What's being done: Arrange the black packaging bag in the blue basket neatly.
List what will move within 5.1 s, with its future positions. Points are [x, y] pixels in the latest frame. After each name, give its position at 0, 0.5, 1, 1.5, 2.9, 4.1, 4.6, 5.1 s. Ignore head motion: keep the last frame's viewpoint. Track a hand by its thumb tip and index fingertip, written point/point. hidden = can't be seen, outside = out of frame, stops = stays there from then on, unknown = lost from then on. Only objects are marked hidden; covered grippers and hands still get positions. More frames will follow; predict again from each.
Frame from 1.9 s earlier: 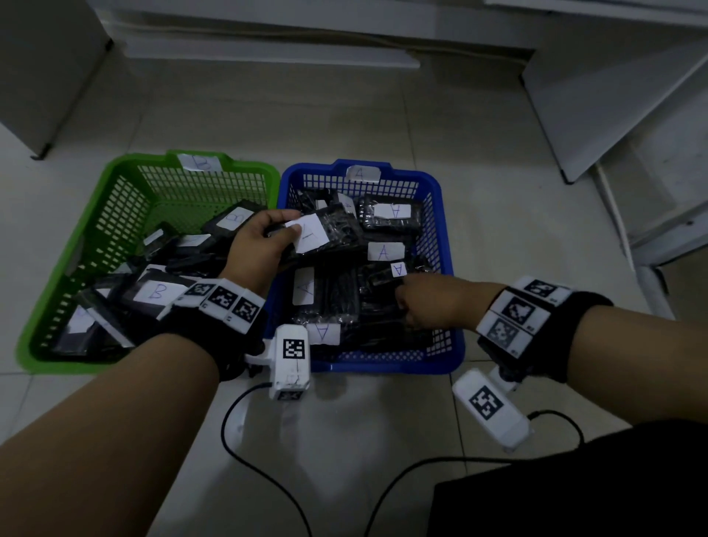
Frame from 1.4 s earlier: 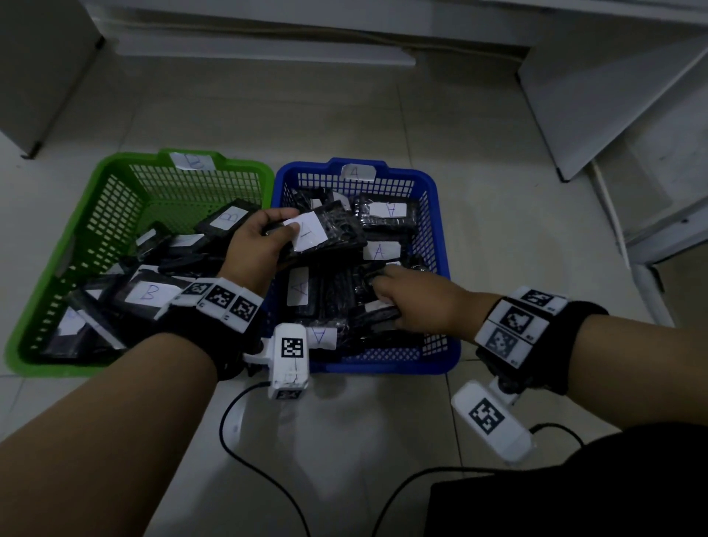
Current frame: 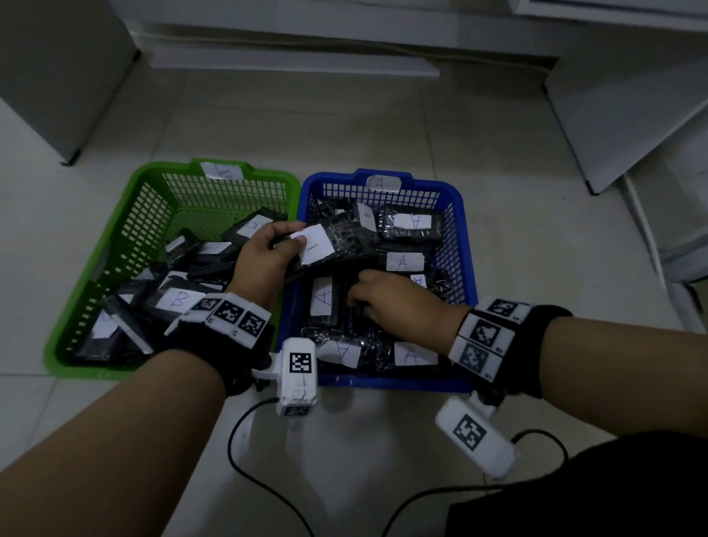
black bag with white A label: [330, 241] [321, 241] [327, 242] [351, 244] [359, 282] [362, 293] stops
small black bag with A label: [365, 217] [365, 217] [365, 217] [365, 217] [365, 217] hidden [399, 243] [381, 229]
wide black bag with A label: [410, 224] [410, 224] [410, 224] [410, 224] [410, 224] [396, 220] [412, 220] [406, 221]
left hand: [302, 238]/[304, 228] [292, 238]/[293, 228] [298, 239]/[301, 229] [325, 236]/[327, 226] [350, 310]/[350, 267] [331, 243]/[330, 222] [350, 248]/[354, 219] [332, 251]/[336, 221]
right hand: [373, 306]/[350, 300] [372, 309]/[356, 293] [370, 325]/[356, 299] [425, 312]/[405, 284] [420, 290]/[401, 270] [415, 229]/[406, 210] [418, 267]/[411, 248] [376, 247]/[383, 229]

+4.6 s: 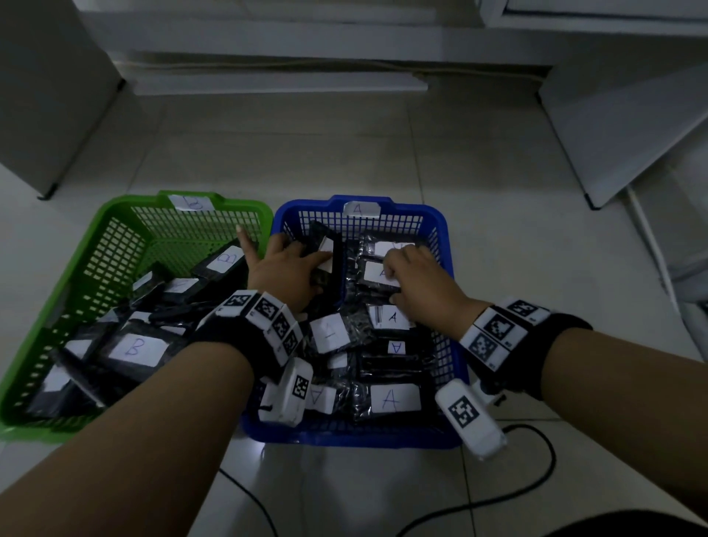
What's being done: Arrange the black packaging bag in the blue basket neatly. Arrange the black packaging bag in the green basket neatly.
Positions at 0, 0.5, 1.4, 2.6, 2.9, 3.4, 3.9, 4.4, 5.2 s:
black bag with white A label: [341, 330] [341, 330] [341, 330] [294, 342] [298, 343] [297, 343] [296, 342] [295, 342] hidden
small black bag with A label: [378, 273] [358, 260] [344, 248] stops
wide black bag with A label: [392, 248] [385, 249] [374, 250] [394, 251] stops
left hand: [325, 280]/[330, 248] [305, 285]/[309, 251] [317, 287]/[330, 254] [297, 354]/[301, 302] [296, 364]/[315, 314] [311, 379]/[326, 373] [328, 339]/[334, 325] [303, 307]/[310, 278] [105, 279]/[137, 251]
right hand: [400, 298]/[391, 279] [352, 280]/[360, 259] [389, 262]/[374, 245] [311, 322]/[311, 301] [346, 346]/[340, 331] [370, 342]/[371, 320] [403, 328]/[391, 310] [400, 305]/[385, 279] [225, 275]/[203, 242]

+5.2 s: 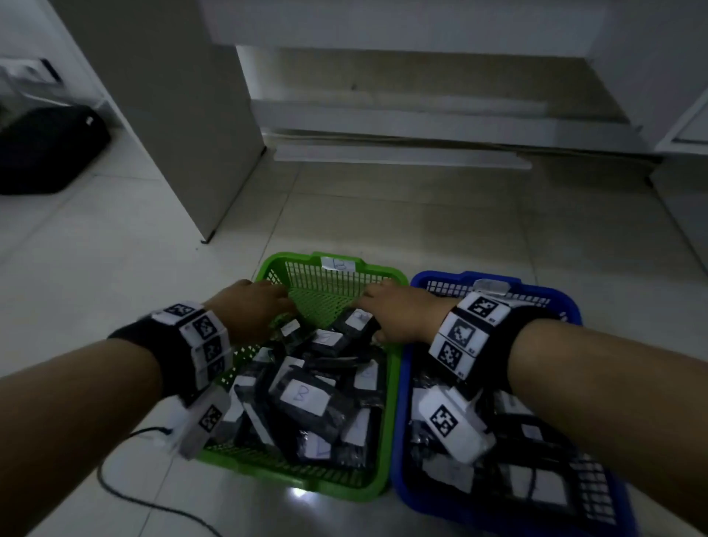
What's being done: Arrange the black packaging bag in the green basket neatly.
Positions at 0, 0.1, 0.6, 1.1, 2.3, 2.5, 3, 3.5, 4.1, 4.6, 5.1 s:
black bag with white B label: [356, 322] [353, 323] [353, 325] [355, 329] [357, 285] [356, 289] [345, 299] stops
small black bag with white label: [291, 330] [293, 330] [312, 305] [327, 299] [329, 304] [331, 304] [328, 302] [325, 301] hidden hidden hidden
small black bag with B label: [327, 340] [327, 340] [327, 340] [327, 340] [327, 340] [327, 340] [327, 340] [311, 329] [299, 293] [304, 291] [306, 290]
slim black bag with B label: hidden hidden hidden [331, 342] [331, 342] [331, 342] [331, 342] [331, 342] [331, 342] [331, 342] [329, 327]
left hand: [280, 329]/[300, 306] [280, 332]/[308, 309] [304, 321]/[305, 296] [312, 309]/[315, 291] [305, 316]/[311, 306] [308, 321]/[319, 313] [317, 325]/[335, 315] [298, 328]/[312, 312] [288, 291]/[304, 265] [301, 313]/[313, 311] [305, 306]/[315, 297]
right hand: [375, 338]/[354, 304] [370, 328]/[347, 307] [361, 334]/[342, 308] [359, 318]/[346, 305] [367, 290]/[371, 281] [368, 295]/[373, 290] [360, 303]/[359, 287] [359, 307]/[360, 299] [367, 302]/[357, 292] [366, 322]/[358, 308] [350, 334]/[356, 325]

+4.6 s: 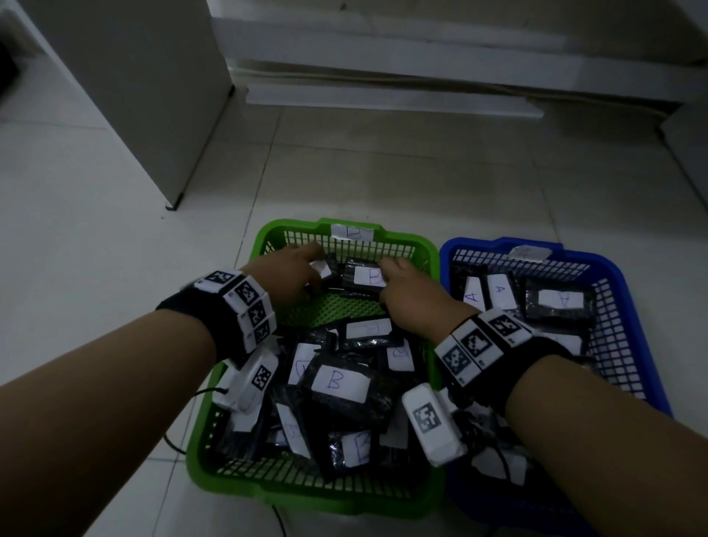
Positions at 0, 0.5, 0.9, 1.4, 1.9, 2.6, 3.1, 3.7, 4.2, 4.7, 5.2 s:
slim black bag with B label: [368, 330] [361, 315] [356, 309] [311, 312] hidden hidden [365, 318] stops
long black bag with B label: [304, 363] [304, 363] [304, 363] [294, 387] [311, 298] [314, 266] [340, 269] [323, 268] [315, 268] stops
large black bag with B label: [346, 386] [346, 386] [346, 386] [346, 386] [346, 386] [356, 316] [352, 329] [346, 343] [378, 272] [373, 279] [370, 280]
black bag with white B label: hidden hidden hidden hidden hidden [337, 369] [337, 369] [337, 369] [339, 361] [339, 367] [330, 322]
left hand: [311, 293]/[323, 289] [313, 284]/[322, 273] [309, 336]/[316, 328] [291, 363]/[303, 339] [296, 274]/[319, 252] [289, 251]/[286, 234] [312, 278]/[310, 249] [303, 299]/[327, 269] [341, 364]/[336, 340] [331, 378]/[339, 336] [322, 326]/[331, 302]
right hand: [388, 300]/[376, 284] [371, 316]/[375, 304] [376, 318]/[374, 310] [342, 336]/[325, 331] [372, 344]/[358, 300] [369, 322]/[362, 306] [355, 272]/[359, 269] [346, 358]/[346, 339] [400, 286]/[381, 246] [391, 293]/[376, 259] [379, 291]/[365, 267]

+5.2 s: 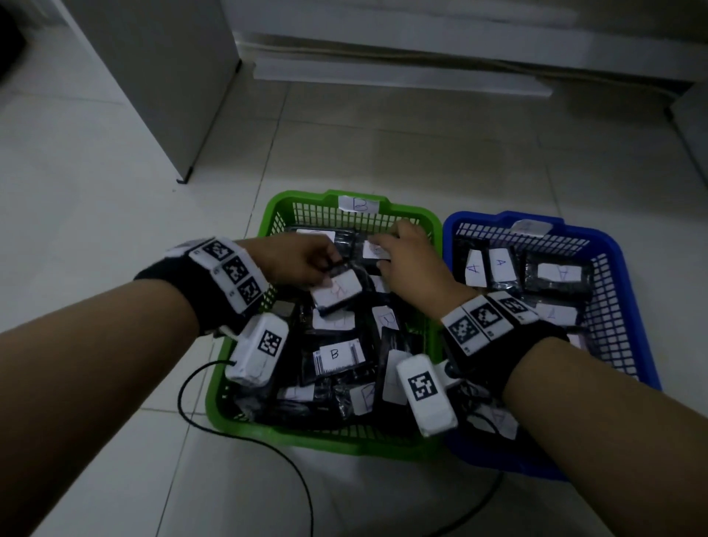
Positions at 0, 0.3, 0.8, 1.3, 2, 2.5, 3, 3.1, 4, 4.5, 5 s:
slim black bag with B label: [378, 285] [362, 282] [372, 293] [372, 293] [372, 293] [372, 293] [372, 293] [372, 293] hidden hidden hidden
black bag with white B label: [337, 289] [308, 274] [307, 280] hidden hidden hidden hidden hidden hidden hidden hidden
black bag with white B label: [333, 320] [333, 320] [333, 320] [336, 322] [320, 276] [325, 269] hidden hidden hidden hidden [323, 281]
black bag with barcode B label: [338, 357] [338, 357] [338, 357] [338, 357] [338, 357] [338, 357] [338, 357] [338, 357] [333, 293] [364, 286] [378, 296]
long black bag with white label: [395, 375] [395, 375] [395, 375] [395, 375] [395, 375] [399, 379] [395, 378] [394, 358] [367, 328] stops
left hand: [330, 292]/[338, 271] [302, 256]/[321, 244] [301, 297]/[329, 269] [314, 330]/[341, 298] [310, 265]/[314, 256] [306, 287]/[317, 252] [324, 284]/[352, 267] [327, 287]/[351, 272] [312, 307]/[330, 261] [339, 302]/[351, 247] [302, 286]/[321, 271]
right hand: [384, 261]/[371, 239] [369, 305]/[364, 293] [357, 347]/[380, 295] [369, 323]/[369, 294] [371, 302]/[362, 292] [366, 370]/[360, 324] [377, 350]/[370, 331] [381, 321]/[374, 314] [399, 296]/[381, 293] [391, 282]/[388, 269] [403, 287]/[388, 263]

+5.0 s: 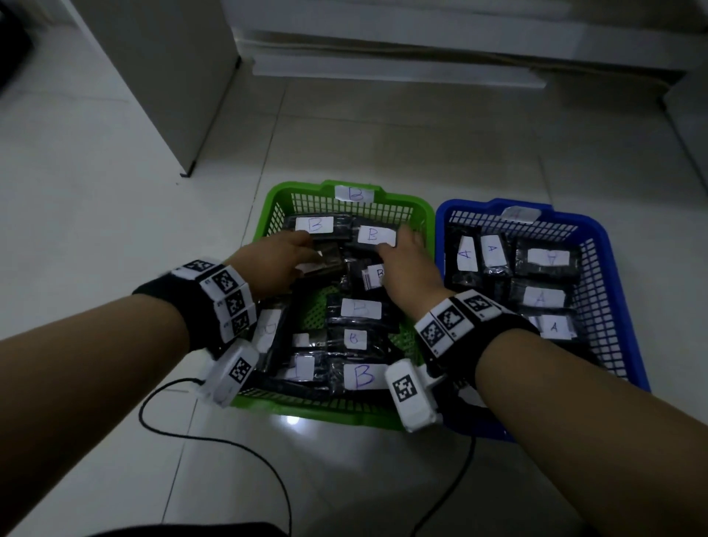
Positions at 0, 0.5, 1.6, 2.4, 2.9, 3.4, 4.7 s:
black bag with white B label: [321, 265] [308, 282] [308, 254] [313, 249] [306, 254] stops
long black bag with white label: [361, 310] [333, 320] [347, 221] [338, 219] stops
shiny black bag with B label: [355, 340] hidden hidden [357, 271] [306, 332] [337, 321] [310, 310]
left hand: [301, 271]/[319, 258] [264, 330]/[301, 294] [275, 243]/[282, 235] [290, 258]/[304, 234] [262, 333]/[285, 298] [281, 340]/[308, 290] [256, 309]/[277, 295]
right hand: [398, 272]/[383, 250] [342, 362]/[348, 325] [368, 230]/[369, 228] [356, 240]/[360, 251] [289, 338]/[292, 320] [328, 320]/[330, 307] [304, 291]/[307, 294]

